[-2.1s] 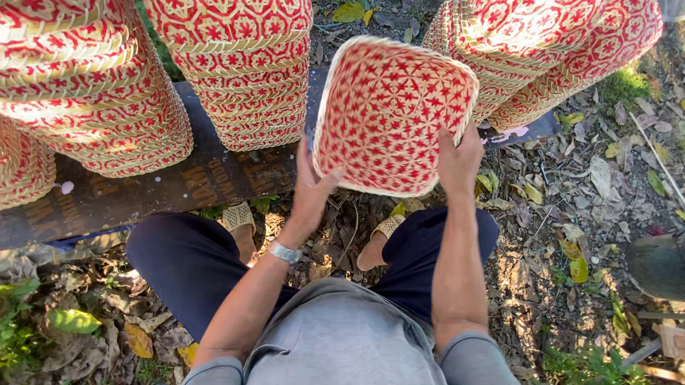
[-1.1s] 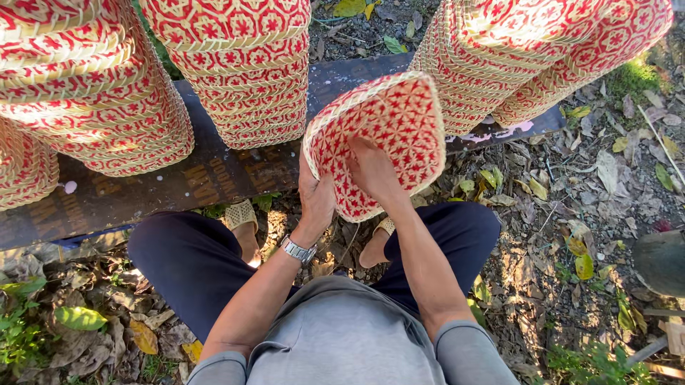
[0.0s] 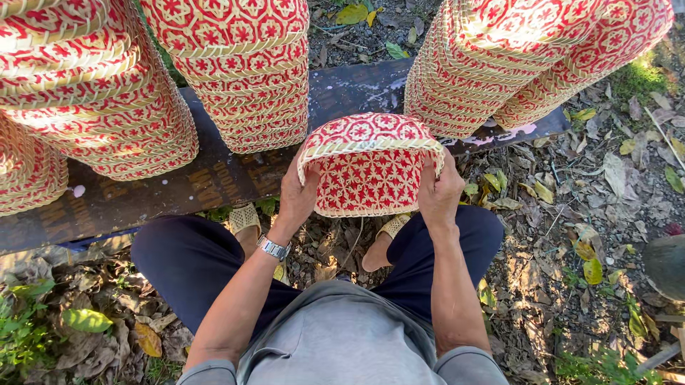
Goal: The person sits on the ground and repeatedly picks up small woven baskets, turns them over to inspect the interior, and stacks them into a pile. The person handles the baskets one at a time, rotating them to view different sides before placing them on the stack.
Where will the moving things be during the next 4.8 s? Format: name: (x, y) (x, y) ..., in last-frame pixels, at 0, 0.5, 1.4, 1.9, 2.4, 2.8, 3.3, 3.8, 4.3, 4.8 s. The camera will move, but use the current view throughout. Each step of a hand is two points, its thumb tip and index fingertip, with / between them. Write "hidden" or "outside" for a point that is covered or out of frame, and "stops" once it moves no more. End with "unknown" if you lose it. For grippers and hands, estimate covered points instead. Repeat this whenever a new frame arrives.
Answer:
red and cream woven basket: (370, 160) (370, 164) (361, 139) (362, 142) (347, 145) (345, 163) (338, 175) (345, 183) (340, 174) (344, 178)
left hand: (318, 169)/(308, 139) (315, 168)/(308, 139) (337, 148)/(348, 138) (315, 153)/(332, 137) (279, 146)/(304, 133) (277, 152)/(301, 137) (268, 153)/(291, 140) (274, 156)/(296, 140) (274, 155)/(290, 140) (283, 154)/(304, 148)
right hand: (429, 157)/(434, 143) (426, 160)/(432, 146) (396, 188)/(418, 167) (453, 173)/(436, 165) (437, 169)/(418, 155) (421, 171)/(404, 165) (414, 176)/(392, 168) (428, 164)/(398, 161) (402, 187)/(412, 157) (354, 188)/(358, 175)

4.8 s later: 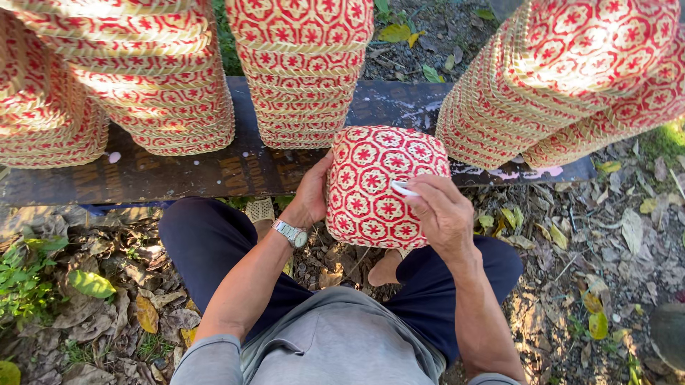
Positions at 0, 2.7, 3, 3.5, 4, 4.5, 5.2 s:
red and cream woven basket: (385, 186) hidden outside outside outside outside outside
left hand: (330, 153)/(350, 150) (316, 170)/(325, 163) (300, 153)/(310, 146) (259, 61)/(196, 18) (264, 58)/(215, 16) (302, 143)/(282, 106) (326, 212)/(326, 191)

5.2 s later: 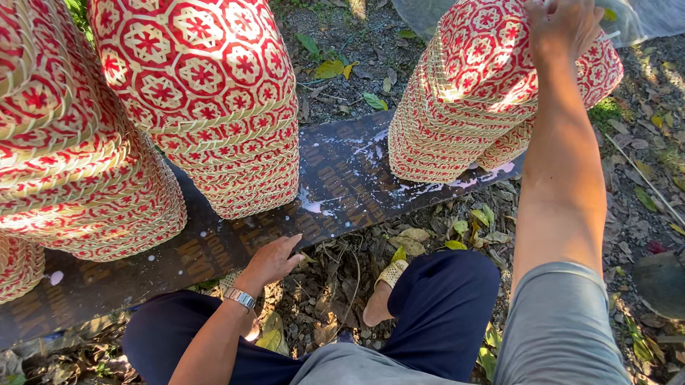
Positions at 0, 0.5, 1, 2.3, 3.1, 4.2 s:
red and cream woven basket: (505, 51) (502, 55) (499, 58) (479, 60) (485, 58) (498, 35)
left hand: (301, 258)/(297, 236) (298, 261)/(295, 239) (302, 258)/(299, 237) (446, 99)/(434, 79) (465, 92)/(448, 59) (468, 70)/(447, 30)

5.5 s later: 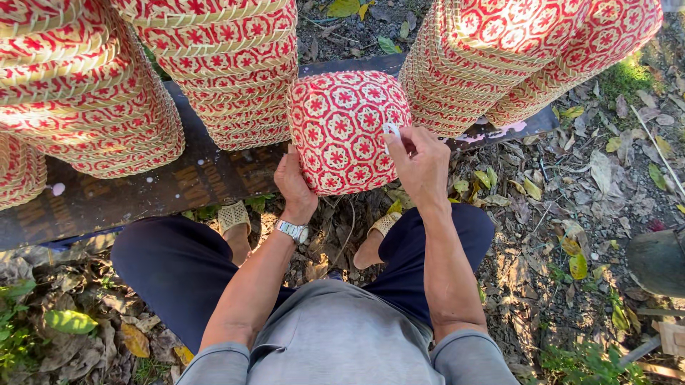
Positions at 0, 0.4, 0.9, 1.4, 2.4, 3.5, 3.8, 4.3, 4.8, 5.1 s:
red and cream woven basket: (349, 132) (372, 150) (360, 155) (386, 135) (376, 122) (380, 129) (377, 128) (388, 111) (394, 135) (387, 138)
left hand: (290, 150)/(305, 152) (314, 154)/(302, 139) (369, 131)/(369, 116) (325, 106)/(338, 106) (335, 161)/(332, 141) (334, 169)/(331, 144) (334, 172)/(328, 146) (341, 164)/(332, 142) (340, 178)/(330, 136) (341, 187)/(329, 143)
right hand: (390, 136)/(398, 134) (390, 120)/(397, 124) (368, 124)/(371, 122) (456, 146)/(451, 132) (368, 176)/(368, 145) (384, 133)/(378, 109) (365, 140)/(358, 117) (440, 129)/(459, 108) (391, 137)/(387, 119) (381, 140)/(377, 120)

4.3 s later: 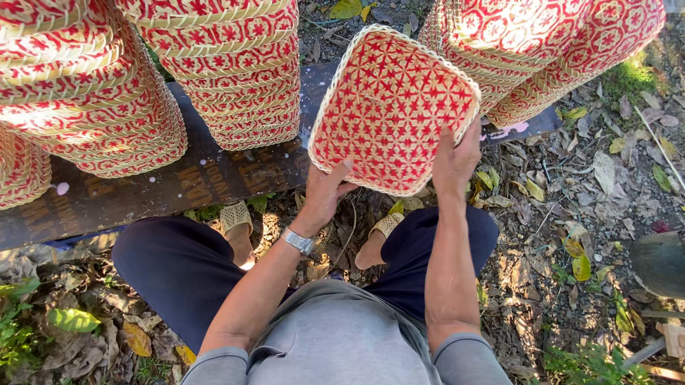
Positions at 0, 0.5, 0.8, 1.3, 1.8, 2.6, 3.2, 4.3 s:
red and cream woven basket: (394, 110) (399, 134) (392, 137) (379, 137) (384, 131) (365, 124) (370, 124) (369, 128)
left hand: (346, 163)/(337, 141) (345, 177)/(335, 135) (346, 186)/(334, 141) (344, 189)/(331, 148) (337, 166)/(331, 148) (333, 181)/(324, 160) (319, 171)/(312, 142) (306, 143)/(312, 120)
right hand: (445, 128)/(465, 108) (396, 135)/(393, 118) (386, 139)/(382, 119) (383, 133)/(383, 116) (455, 122)/(464, 105) (416, 135)/(439, 116) (428, 135)/(451, 107) (432, 156)/(425, 135)

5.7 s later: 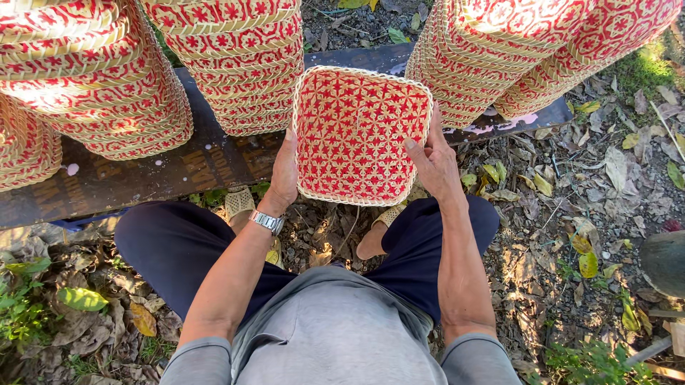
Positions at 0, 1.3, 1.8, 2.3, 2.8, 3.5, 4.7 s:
red and cream woven basket: (362, 136) (375, 168) (366, 137) (374, 140) (363, 152) (396, 93) hidden
left hand: (291, 132)/(309, 114) (345, 155)/(342, 128) (290, 125)/(302, 123) (294, 139)/(313, 137) (295, 144)/(314, 142) (299, 156)/(308, 154) (287, 167)/(288, 153)
right hand: (409, 138)/(438, 101) (393, 156)/(384, 136) (452, 127)/(438, 124) (456, 126)/(450, 114) (397, 129)/(407, 113) (480, 26)/(484, 59) unknown

